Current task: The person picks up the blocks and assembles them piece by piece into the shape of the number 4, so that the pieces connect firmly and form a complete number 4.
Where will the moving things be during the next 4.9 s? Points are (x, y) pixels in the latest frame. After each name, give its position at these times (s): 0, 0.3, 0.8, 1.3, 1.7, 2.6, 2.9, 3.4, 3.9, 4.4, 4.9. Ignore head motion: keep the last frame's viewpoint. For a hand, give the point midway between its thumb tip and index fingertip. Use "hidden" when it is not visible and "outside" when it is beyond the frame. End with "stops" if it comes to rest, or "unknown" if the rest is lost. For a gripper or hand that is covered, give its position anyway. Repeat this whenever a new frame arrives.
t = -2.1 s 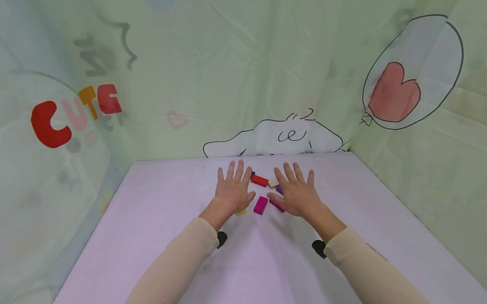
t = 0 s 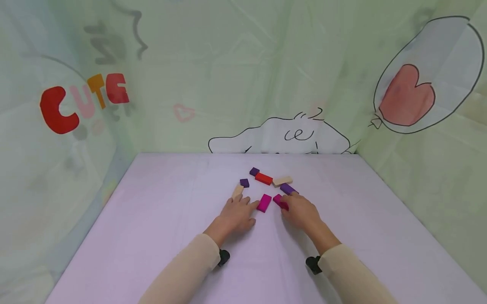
magenta rectangular block: (280, 201) (280, 201) (281, 199) (284, 201) (279, 209) (272, 225) (272, 228) (271, 230) (272, 231) (273, 233) (273, 236)
right hand: (293, 207) (292, 205) (293, 200) (294, 201) (289, 209) (283, 225) (282, 228) (283, 231) (279, 233) (280, 233) (288, 209)

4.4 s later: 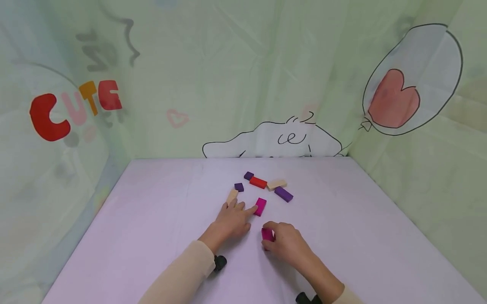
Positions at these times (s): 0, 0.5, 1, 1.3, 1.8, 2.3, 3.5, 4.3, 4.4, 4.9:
magenta rectangular block: (260, 207) (260, 207) (260, 207) (260, 207) (260, 206) (260, 206) (266, 216) stops
right hand: (275, 235) (282, 212) (275, 203) (270, 204) (269, 205) (269, 205) (275, 217) stops

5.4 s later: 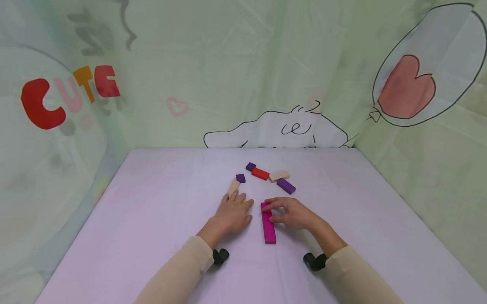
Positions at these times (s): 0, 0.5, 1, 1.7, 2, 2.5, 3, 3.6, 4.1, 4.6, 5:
small yellow block: hidden hidden hidden (238, 204) (239, 204) (247, 197) (255, 197) (262, 198) stops
right hand: (277, 215) (276, 211) (277, 210) (277, 211) (277, 211) (278, 212) (280, 210) (283, 207) (280, 210) (281, 212) (283, 208)

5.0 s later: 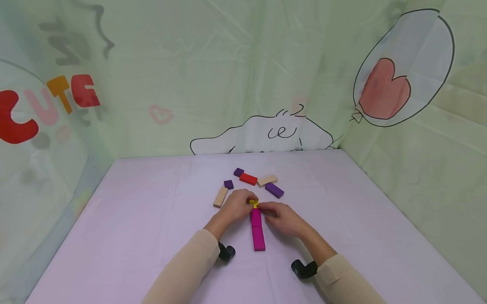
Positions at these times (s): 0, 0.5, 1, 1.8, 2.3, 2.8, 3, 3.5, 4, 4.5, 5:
left hand: (267, 202) (267, 202) (266, 202) (265, 222) (269, 232) (269, 232) (269, 230) (267, 223) stops
right hand: (272, 212) (270, 212) (270, 212) (268, 209) (268, 210) (268, 211) (267, 211) (268, 212) (267, 210) (276, 193) (284, 186)

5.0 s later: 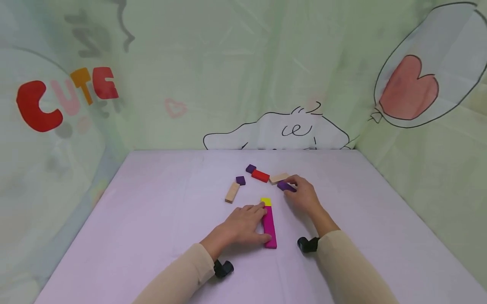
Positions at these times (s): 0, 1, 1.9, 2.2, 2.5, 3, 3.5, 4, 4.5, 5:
long purple block: (287, 187) (279, 194) (280, 201) stops
right hand: (296, 185) (289, 192) (289, 199) (287, 202) (286, 202) (283, 202) (283, 202) (283, 202) (284, 198) (291, 179)

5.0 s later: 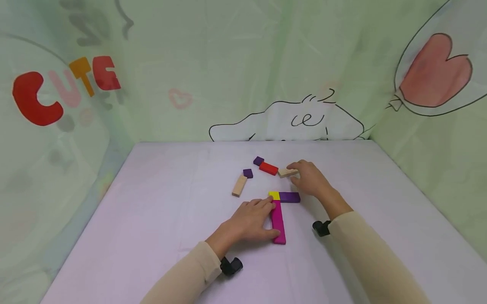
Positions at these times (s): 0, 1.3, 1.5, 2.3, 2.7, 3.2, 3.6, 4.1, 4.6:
natural wood rectangular block: (288, 171) (281, 174) (276, 175) (270, 177) (269, 177) (269, 179) stops
right hand: (300, 174) (292, 175) (287, 176) (282, 181) stops

